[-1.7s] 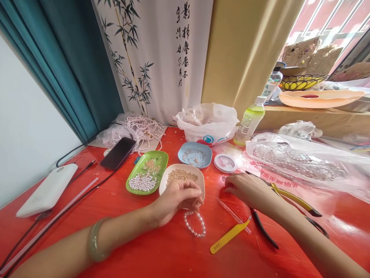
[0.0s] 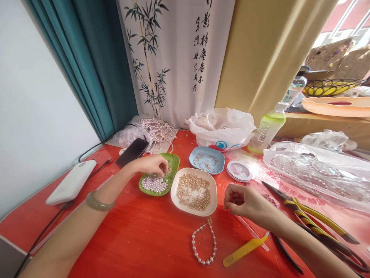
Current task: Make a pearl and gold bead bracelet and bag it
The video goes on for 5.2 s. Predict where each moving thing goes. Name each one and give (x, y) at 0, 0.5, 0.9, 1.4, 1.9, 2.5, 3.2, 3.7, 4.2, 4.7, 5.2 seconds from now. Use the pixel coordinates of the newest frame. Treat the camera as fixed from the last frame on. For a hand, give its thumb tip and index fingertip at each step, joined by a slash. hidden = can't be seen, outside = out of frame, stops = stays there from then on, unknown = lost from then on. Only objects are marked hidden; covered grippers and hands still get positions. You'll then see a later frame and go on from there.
pearl and gold bead bracelet: (204, 244) (204, 244) (204, 244) (204, 244) (204, 244) (204, 244) (204, 244) (204, 244) (204, 244) (187, 257) (185, 257)
thin metal head pin: (224, 208) (222, 207) (222, 204) (215, 205) (214, 202) (212, 204) (213, 202) (213, 198) (218, 198) (231, 211) (227, 216)
single small pearl bead: hidden hidden (167, 170) (211, 195) (211, 197) (212, 201) (214, 200) (213, 197) (218, 198) hidden hidden
left hand: (162, 176)/(165, 175) (159, 177)/(162, 176) (165, 172)/(167, 172) (210, 194)/(209, 193) (212, 199)/(210, 196) (214, 205)/(211, 200) (213, 200)/(211, 199) (214, 202)/(212, 191) (213, 204)/(214, 199) (202, 233)/(196, 236) (207, 220)/(202, 224)
right hand: (231, 207)/(229, 206) (228, 206)/(227, 206) (226, 202)/(226, 203) (219, 214)/(221, 213) (215, 208)/(218, 213) (212, 207)/(213, 214) (213, 202)/(220, 201) (214, 205)/(214, 199) (225, 207)/(214, 201) (232, 211)/(231, 214) (228, 217)/(227, 218)

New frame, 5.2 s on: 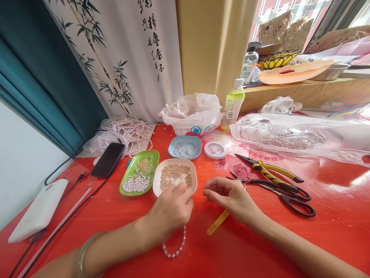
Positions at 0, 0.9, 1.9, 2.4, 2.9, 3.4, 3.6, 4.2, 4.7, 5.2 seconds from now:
pearl and gold bead bracelet: (174, 239) (183, 223) (178, 225) (178, 229) (176, 228) (175, 228) (175, 228) (177, 227) (180, 224) (175, 234)
thin metal head pin: (203, 192) (198, 203) (197, 204) (196, 204) (195, 204) (194, 205) (195, 204) (197, 201) hidden hidden
left hand: (189, 200)/(186, 206) (194, 200)/(194, 201) (194, 200)/(193, 198) (192, 204)/(193, 200) (191, 204)/(195, 202) (190, 204)/(195, 202) (190, 204)/(195, 201) (197, 202)/(200, 198) (200, 208)/(207, 203) (202, 212)/(207, 212)
right hand: (203, 192)/(204, 193) (198, 204)/(203, 207) (196, 207)/(200, 209) (195, 208)/(200, 210) (194, 207)/(198, 210) (193, 207)/(198, 210) (193, 208)/(200, 210) (198, 204)/(202, 201) (199, 202)/(196, 196) (198, 205)/(190, 197)

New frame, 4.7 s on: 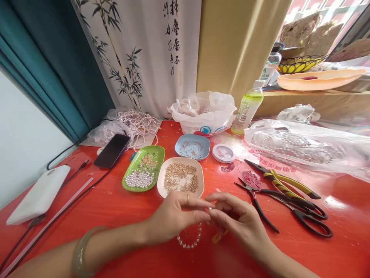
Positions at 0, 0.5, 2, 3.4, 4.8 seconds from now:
pearl and gold bead bracelet: (189, 232) (183, 242) hidden hidden hidden
small black-handled pliers: (258, 197) (258, 197) (222, 197) (216, 196) (220, 203)
left hand: (212, 216)/(218, 211) (213, 221)/(218, 222) (192, 185)/(196, 185) (194, 184)/(198, 194) (192, 186)/(198, 187)
right hand: (210, 209)/(205, 202) (210, 213)/(199, 202) (220, 204)/(210, 190) (225, 201)/(213, 186) (224, 215)/(210, 213)

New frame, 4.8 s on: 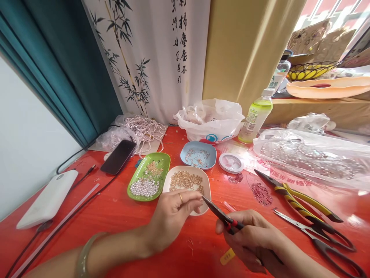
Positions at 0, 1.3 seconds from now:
left hand: (199, 201)/(205, 202) (203, 207)/(211, 201)

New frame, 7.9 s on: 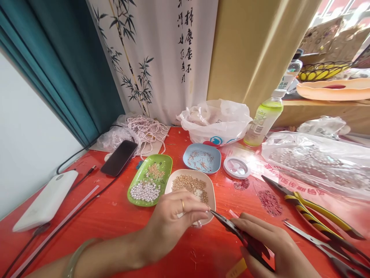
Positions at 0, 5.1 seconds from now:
pearl and gold bead bracelet: (197, 223) (192, 234)
left hand: (206, 214)/(213, 212) (208, 215)/(208, 220)

